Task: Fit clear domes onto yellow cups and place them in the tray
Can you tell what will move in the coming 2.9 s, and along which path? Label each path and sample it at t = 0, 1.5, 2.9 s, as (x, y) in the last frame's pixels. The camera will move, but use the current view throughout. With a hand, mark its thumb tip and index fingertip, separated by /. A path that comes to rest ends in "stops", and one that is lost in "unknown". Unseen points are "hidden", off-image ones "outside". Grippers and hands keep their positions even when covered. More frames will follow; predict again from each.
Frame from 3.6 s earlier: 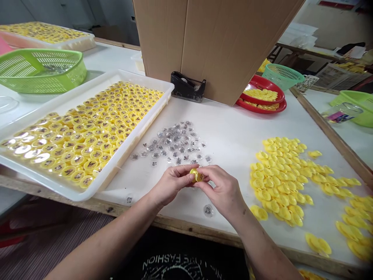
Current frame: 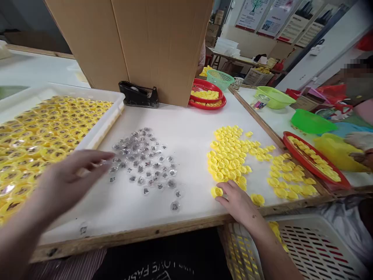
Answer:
yellow plastic cup: (217, 192) (141, 178) (133, 181)
clear plastic dome: hidden (171, 177) (149, 180)
left hand: (104, 164)/(106, 155) (143, 175)/(149, 169) (149, 187)/(151, 173)
right hand: (221, 197)/(219, 189) (173, 180)/(170, 175) (155, 183)/(147, 177)

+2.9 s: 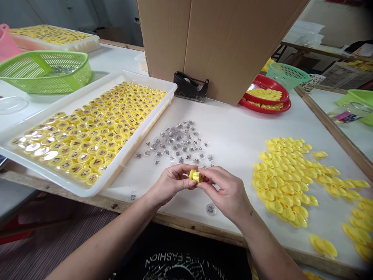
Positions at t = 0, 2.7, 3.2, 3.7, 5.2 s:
yellow plastic cup: hidden hidden (288, 214) (260, 213) (191, 179)
left hand: (196, 183)/(198, 169) (93, 117)/(100, 116) (197, 175)/(197, 168) (200, 187)/(202, 183) (191, 172)/(194, 173)
right hand: (202, 181)/(196, 173) (222, 176)/(221, 169) (285, 214)/(286, 209) (261, 215)/(262, 211) (196, 178)/(195, 173)

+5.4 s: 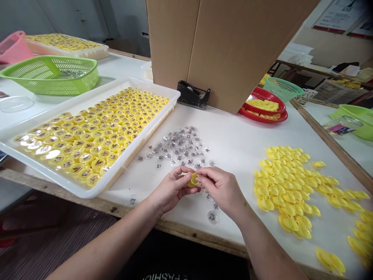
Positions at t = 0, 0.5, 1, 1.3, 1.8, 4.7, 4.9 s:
yellow plastic cup: hidden hidden hidden hidden hidden (265, 203) (252, 204)
left hand: (192, 174)/(192, 173) (192, 174)/(194, 171) (196, 179)/(195, 173) (197, 179)/(196, 174) (198, 180)/(199, 173) (183, 163)/(181, 153) (212, 187)/(209, 183)
right hand: (197, 177)/(194, 177) (199, 180)/(191, 173) (198, 187)/(196, 176) (201, 185)/(199, 176) (202, 184)/(196, 177) (267, 206)/(269, 205) (250, 206)/(252, 203)

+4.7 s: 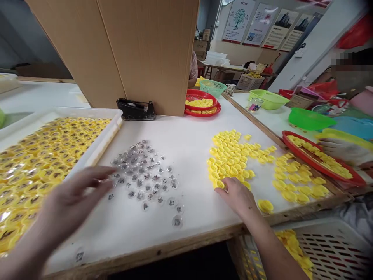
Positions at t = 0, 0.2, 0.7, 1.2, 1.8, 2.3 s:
yellow plastic cup: (220, 185) (207, 192) (150, 192) (152, 194) (151, 197) (151, 197)
clear plastic dome: hidden hidden (170, 182) (158, 194) (153, 196) (152, 197)
left hand: (124, 186)/(124, 175) (162, 195)/(164, 192) (151, 190)/(154, 183) (148, 191)/(155, 184) (149, 200)/(155, 187) (152, 202)/(154, 190)
right hand: (221, 188)/(223, 185) (206, 195)/(207, 191) (174, 184)/(171, 181) (158, 186)/(158, 184) (158, 200)/(150, 194) (158, 200)/(151, 192)

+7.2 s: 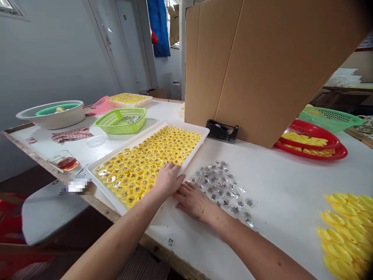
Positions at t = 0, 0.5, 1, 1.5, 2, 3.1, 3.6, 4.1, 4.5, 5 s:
white plastic tray of yellow cups: (149, 163) (151, 163) (157, 161) (169, 160) (163, 161) (172, 169) stops
pile of clear plastic domes: (220, 189) (225, 210) (232, 206) (236, 218) (243, 223) (226, 219) (271, 250) stops
left hand: (181, 174)/(179, 172) (180, 178)/(179, 175) (178, 183)/(180, 183) (170, 191)/(175, 190) (160, 190)/(168, 187) (167, 202)/(174, 190) unknown
right hand: (178, 209)/(176, 201) (193, 178)/(193, 169) (218, 203)/(213, 193) (222, 216)/(215, 204) (206, 217)/(203, 207) (232, 219)/(225, 208) (360, 267)/(342, 243) outside outside outside

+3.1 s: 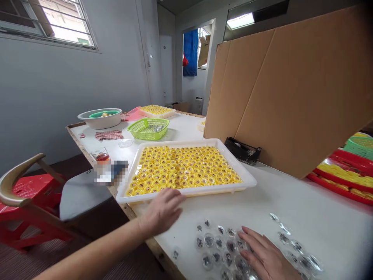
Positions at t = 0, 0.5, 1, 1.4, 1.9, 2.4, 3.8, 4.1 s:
pile of clear plastic domes: (242, 249) outside stops
yellow plastic cup: hidden hidden hidden outside outside outside (250, 257) (249, 256)
right hand: (249, 251)/(241, 236) outside unknown

